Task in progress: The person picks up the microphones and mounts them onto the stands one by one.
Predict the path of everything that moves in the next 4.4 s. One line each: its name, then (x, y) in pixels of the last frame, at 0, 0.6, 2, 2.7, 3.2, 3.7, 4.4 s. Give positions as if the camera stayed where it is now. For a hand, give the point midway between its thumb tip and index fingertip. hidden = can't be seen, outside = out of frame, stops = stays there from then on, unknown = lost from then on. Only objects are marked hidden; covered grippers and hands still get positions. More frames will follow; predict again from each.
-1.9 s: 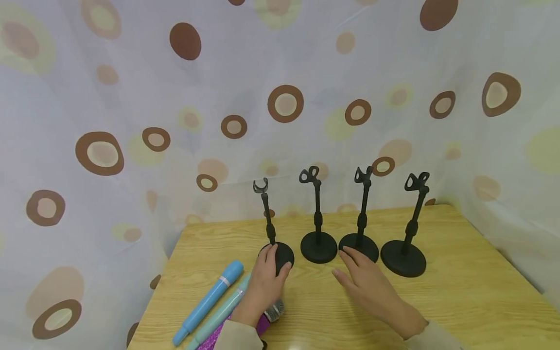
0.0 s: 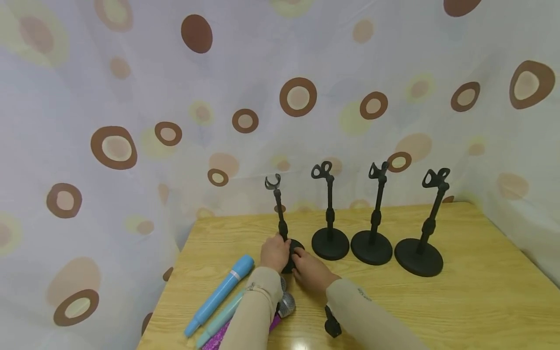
black microphone stand with U-shaped clip: (283, 228) (289, 233) (306, 244) (314, 253) (318, 257) (322, 264) (330, 274)
left hand: (293, 238) (298, 244) (313, 258) (321, 267) (324, 270) (329, 276) (337, 288)
right hand: (299, 259) (302, 262) (318, 274) (326, 285) (330, 289) (333, 297) (338, 313)

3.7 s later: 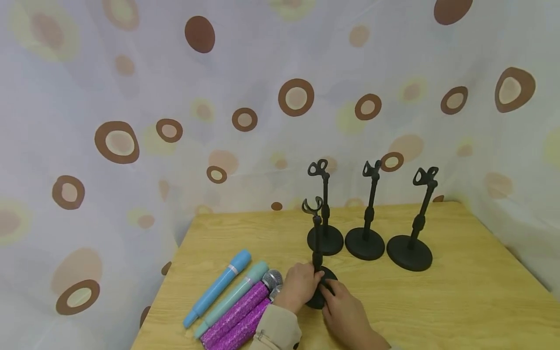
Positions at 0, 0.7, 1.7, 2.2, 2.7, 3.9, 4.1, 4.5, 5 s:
black microphone stand with U-shaped clip: (318, 259) (325, 268) (328, 273) stops
purple glitter microphone: (245, 327) (245, 327) (245, 327) (245, 327) (245, 327) (245, 327) (272, 317) (279, 317) (292, 306)
left hand: (324, 269) (331, 281) (334, 287) (323, 291) (288, 289) (272, 309) (273, 311) (278, 310) (287, 300)
right hand: (328, 290) (332, 305) (329, 292) (329, 296) (330, 297) unknown

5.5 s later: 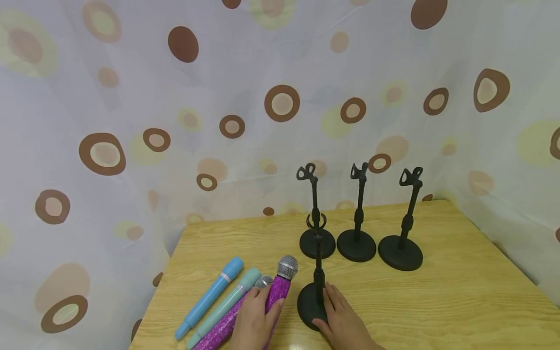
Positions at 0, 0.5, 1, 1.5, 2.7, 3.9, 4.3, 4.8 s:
purple glitter microphone: (276, 298) (274, 282) (277, 265) (277, 243) (297, 206) (314, 204) (317, 211) (317, 210)
left hand: (284, 288) (286, 263) (288, 248) (288, 234) (305, 202) (323, 205) (326, 210) (318, 212)

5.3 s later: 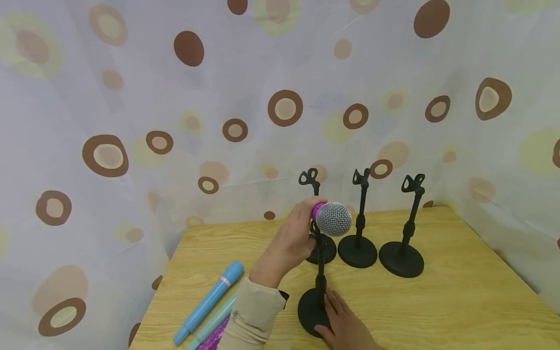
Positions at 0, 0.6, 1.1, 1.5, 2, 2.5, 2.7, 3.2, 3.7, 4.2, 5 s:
purple glitter microphone: (326, 215) (325, 212) (327, 211) (327, 211) (328, 218) (328, 232) stops
left hand: (325, 215) (324, 215) (323, 215) (323, 215) (324, 221) (329, 224) (333, 225) (340, 229) (338, 225) (332, 223) (336, 252)
right hand: (324, 306) (339, 222) (330, 219) (326, 221) (325, 227) (333, 231) (336, 231) (340, 231) (338, 232) (333, 248) (330, 274)

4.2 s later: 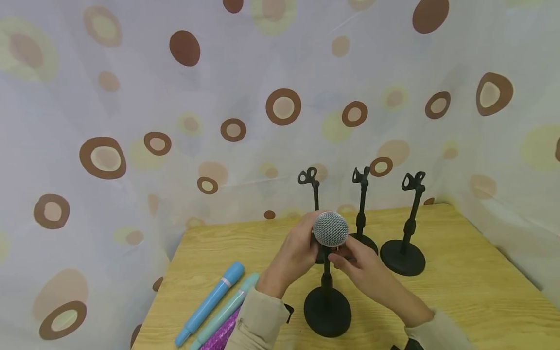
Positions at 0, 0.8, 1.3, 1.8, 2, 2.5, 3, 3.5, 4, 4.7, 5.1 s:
left hand: (331, 223) (336, 252) (337, 250) (340, 265) (341, 270) stops
right hand: (333, 247) (329, 273) (330, 275) (330, 278) (331, 278) (329, 295) (330, 292) stops

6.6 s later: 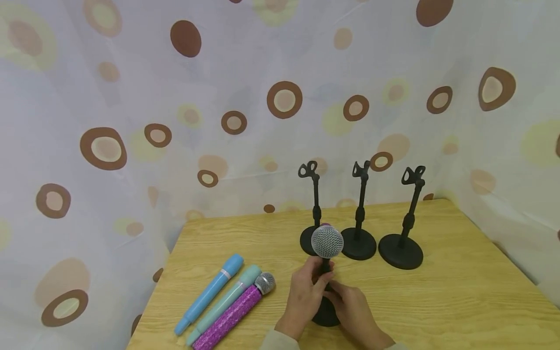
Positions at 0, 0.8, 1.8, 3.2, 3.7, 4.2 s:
left hand: (336, 262) (337, 265) (339, 267) (343, 270) (332, 295) (328, 300)
right hand: (329, 283) (331, 285) (330, 286) (331, 285) (333, 302) (334, 305)

